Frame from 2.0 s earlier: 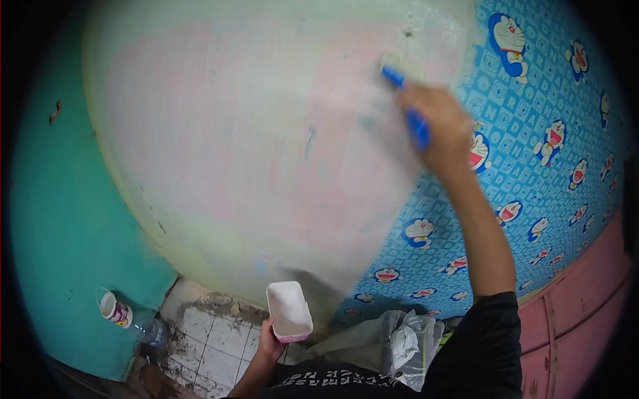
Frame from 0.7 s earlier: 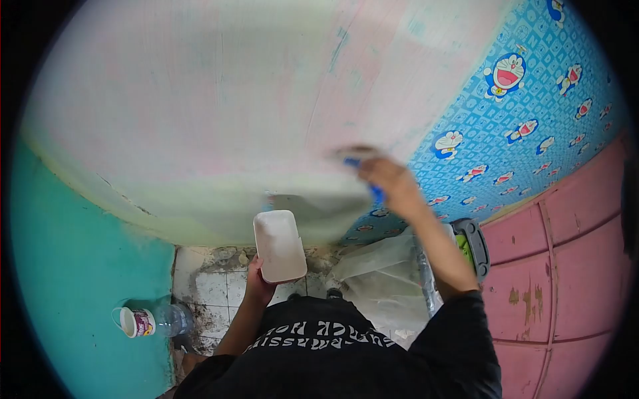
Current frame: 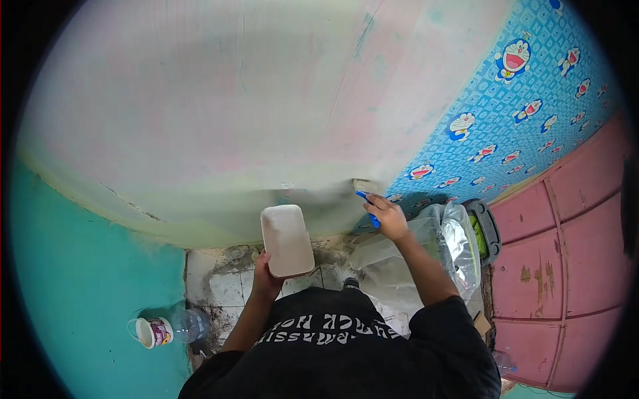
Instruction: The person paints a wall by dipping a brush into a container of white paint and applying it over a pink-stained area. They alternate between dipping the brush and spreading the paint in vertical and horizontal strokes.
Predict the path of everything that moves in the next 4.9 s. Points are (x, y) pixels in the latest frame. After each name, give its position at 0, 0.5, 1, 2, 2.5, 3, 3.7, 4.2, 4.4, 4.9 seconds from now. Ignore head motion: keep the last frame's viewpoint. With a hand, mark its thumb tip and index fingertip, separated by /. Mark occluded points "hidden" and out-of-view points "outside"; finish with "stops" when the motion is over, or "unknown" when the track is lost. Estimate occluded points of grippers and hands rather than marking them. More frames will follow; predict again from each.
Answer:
blue-handled paintbrush: (367, 199) (423, 106) (366, 196) (376, 207) (350, 229) (352, 231) (379, 230) (343, 254) (346, 257) (360, 255)
pink and white rectangular paint container: (288, 240) (288, 242) (292, 242) (289, 245) (303, 231) (303, 231) (302, 235) (306, 231) (305, 231) (297, 229)
left hand: (267, 252)/(279, 241) (268, 253)/(281, 243) (271, 252)/(285, 242) (269, 256)/(281, 244) (284, 246)/(290, 226) (285, 251)/(289, 228) (283, 252)/(287, 231) (285, 243)/(297, 229) (284, 244)/(297, 230) (272, 237)/(292, 231)
right hand: (375, 213)/(366, 205) (423, 134)/(419, 121) (374, 211)/(367, 203) (379, 206)/(380, 204) (364, 223)/(365, 220) (363, 225)/(367, 225) (396, 225)/(396, 224) (353, 271)/(356, 270) (358, 271)/(361, 271) (374, 268)/(380, 267)

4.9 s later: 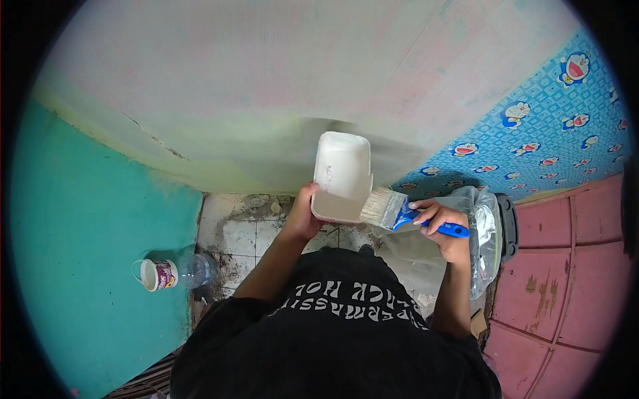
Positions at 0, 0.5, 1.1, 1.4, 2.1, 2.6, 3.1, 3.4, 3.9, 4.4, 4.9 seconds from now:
blue-handled paintbrush: (409, 215) (417, 186) (399, 208) (409, 204) (389, 162) (365, 180) (362, 200) (351, 184) (354, 220) (364, 205) (396, 187)
pink and white rectangular paint container: (341, 178) (334, 173) (332, 175) (334, 172) (335, 182) (335, 183) (335, 183) (338, 186) (333, 185) (331, 190) (338, 193)
left hand: (313, 182)/(334, 179) (310, 184)/(320, 172) (304, 182)/(325, 177) (308, 183)/(319, 173) (327, 204)/(313, 178) (332, 205)/(312, 176) (332, 203)/(315, 176) (334, 205)/(318, 177) (330, 205)/(314, 179) (326, 209)/(310, 185) (328, 210)/(320, 193)
right hand: (420, 233)/(428, 232) (427, 203)/(436, 201) (410, 228)/(419, 233) (421, 218)/(428, 219) (397, 151)/(406, 137) (369, 181)/(367, 162) (367, 197)/(363, 182) (365, 188)/(356, 180) (366, 220)/(358, 211) (369, 186)/(365, 172) (415, 175)/(414, 170)

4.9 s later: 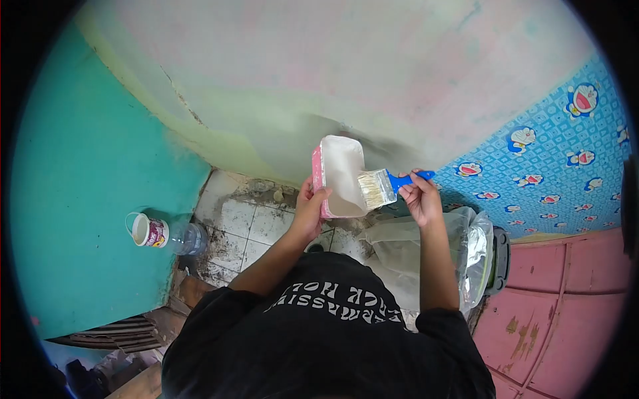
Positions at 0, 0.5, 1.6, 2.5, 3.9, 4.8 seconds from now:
blue-handled paintbrush: (394, 184) (442, 192) (424, 147) (446, 142) (416, 182) (440, 140)
pink and white rectangular paint container: (339, 177) (352, 192) (289, 146) (284, 149) (315, 161) (305, 147)
left hand: (327, 189)/(323, 174) (328, 197)/(342, 191) (263, 148)/(281, 144) (259, 151)/(274, 146) (292, 165)/(302, 160) (282, 150)/(295, 144)
right hand: (414, 175)/(414, 171) (455, 200)/(460, 203) (436, 160)/(436, 167) (452, 163)/(452, 169) (423, 187)/(422, 192) (457, 163)/(452, 164)

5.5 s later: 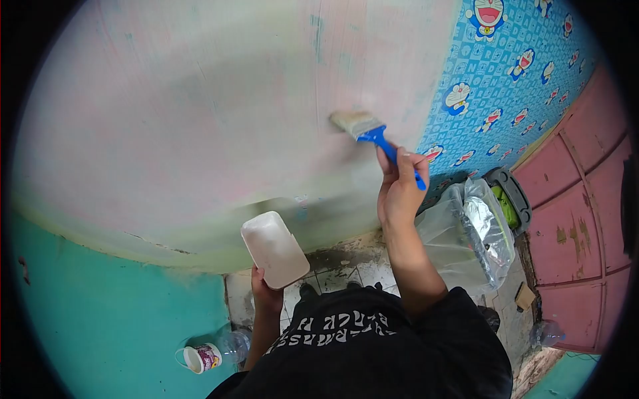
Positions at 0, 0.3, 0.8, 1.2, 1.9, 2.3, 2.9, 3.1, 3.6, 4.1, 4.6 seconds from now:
blue-handled paintbrush: (376, 138) (378, 180) (391, 120) (377, 195) (387, 204) (396, 176) (403, 185) (391, 196) (390, 188) (399, 175) (403, 160)
pink and white rectangular paint container: (276, 249) (272, 254) (273, 255) (273, 257) (282, 255) (279, 254) (284, 250) (287, 250) (282, 258) stops
right hand: (404, 151)/(405, 157) (390, 188)/(393, 190) (419, 140)/(418, 146) (388, 196)/(389, 200) (394, 202)/(397, 206) (413, 185)/(414, 190) (418, 190)/(422, 195) (401, 193)/(404, 199) (400, 187)/(404, 193) (412, 176)/(414, 182) (420, 164)/(423, 169)

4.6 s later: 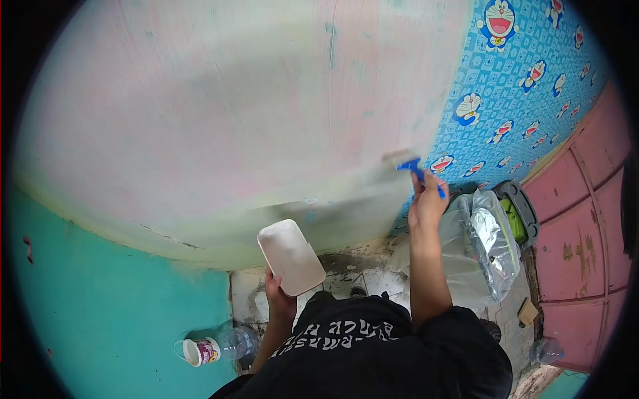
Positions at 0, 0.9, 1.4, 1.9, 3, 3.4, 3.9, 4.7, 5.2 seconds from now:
blue-handled paintbrush: (412, 168) (414, 74) (387, 178) (403, 149) (418, 187) (430, 194) (438, 194) (399, 213) (392, 248)
pink and white rectangular paint container: (292, 257) (257, 281) (254, 288) (254, 289) (325, 271) (333, 256) (368, 241) (390, 232) (386, 233)
left hand: (278, 276)/(280, 261) (245, 297)/(252, 281) (238, 303)/(251, 288) (238, 304)/(251, 289) (308, 289)/(317, 275) (317, 274)/(324, 260) (355, 259)/(353, 243) (375, 251)/(371, 227) (371, 255)/(368, 231)
right hand: (428, 173)/(431, 178) (447, 104)/(453, 114) (398, 180)/(407, 185) (419, 162)/(424, 171) (427, 185)/(430, 191) (444, 198)/(445, 201) (463, 190)/(462, 185) (420, 229)/(410, 227) (414, 260)/(400, 260)

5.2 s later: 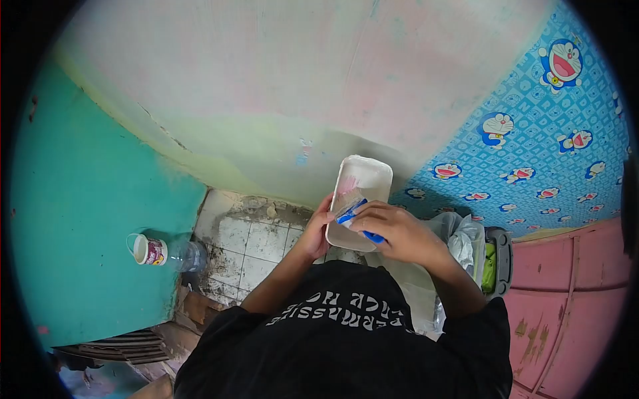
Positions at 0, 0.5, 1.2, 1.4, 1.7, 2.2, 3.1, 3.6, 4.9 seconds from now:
blue-handled paintbrush: (354, 213) (353, 216) (351, 181) (350, 185) (363, 137) outside outside (371, 103) hidden
pink and white rectangular paint container: (359, 200) (349, 205) (304, 180) (292, 181) (281, 184) (271, 178) (263, 179) (264, 181) (271, 178)
left hand: (333, 213)/(343, 192) (325, 215)/(335, 195) (277, 184)/(295, 172) (267, 183)/(287, 173) (256, 187)/(279, 178) (248, 186)/(267, 170) (241, 185)/(262, 175) (245, 185)/(263, 178) (246, 184)/(271, 178)
right hand: (372, 238)/(357, 228) (369, 229)/(361, 216) (374, 189)/(375, 191) (369, 195)/(370, 202) (369, 145)/(371, 153) outside/(428, 3) outside (377, 100)/(388, 115) unknown

